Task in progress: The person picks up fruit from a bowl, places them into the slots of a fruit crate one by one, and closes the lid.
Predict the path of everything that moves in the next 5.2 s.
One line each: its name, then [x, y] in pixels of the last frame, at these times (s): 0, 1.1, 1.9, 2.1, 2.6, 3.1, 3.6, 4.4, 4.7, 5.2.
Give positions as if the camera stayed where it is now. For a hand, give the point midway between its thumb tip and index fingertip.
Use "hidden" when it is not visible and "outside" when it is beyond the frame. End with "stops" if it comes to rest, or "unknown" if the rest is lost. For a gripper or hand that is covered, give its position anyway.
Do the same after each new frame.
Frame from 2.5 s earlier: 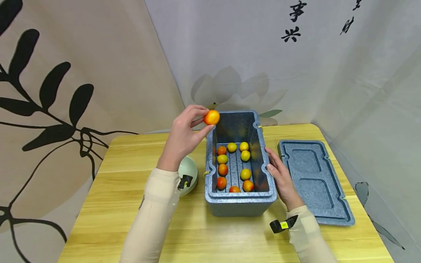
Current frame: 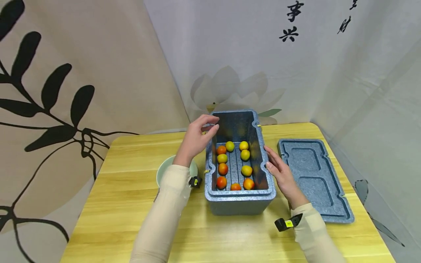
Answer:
blue-gray foam crate lid: [314, 179] [314, 179] [314, 179] [314, 179] [311, 181] [330, 181] [350, 172] [257, 139] [237, 135] [235, 136]
right hand: [262, 155] [328, 205] [343, 188] [338, 187] [337, 187] [356, 184] [388, 174] [288, 139] [266, 134] [264, 136]

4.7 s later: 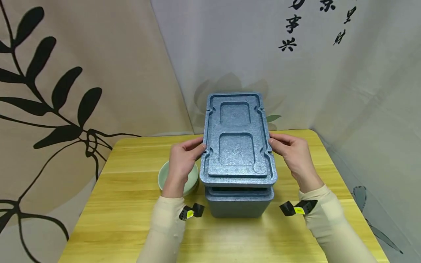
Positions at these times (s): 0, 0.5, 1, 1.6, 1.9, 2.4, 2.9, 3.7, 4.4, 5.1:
blue-gray foam crate lid: [237, 136] [236, 137] [235, 138] [245, 101] [246, 102] [249, 111] [250, 135] [242, 148] [239, 150] [237, 150]
left hand: [202, 142] [200, 143] [200, 143] [199, 119] [200, 121] [199, 126] [198, 127] [201, 142] [212, 145] [211, 145]
right hand: [265, 137] [263, 139] [262, 137] [280, 116] [280, 117] [274, 123] [280, 126] [269, 136] [261, 145] [259, 145]

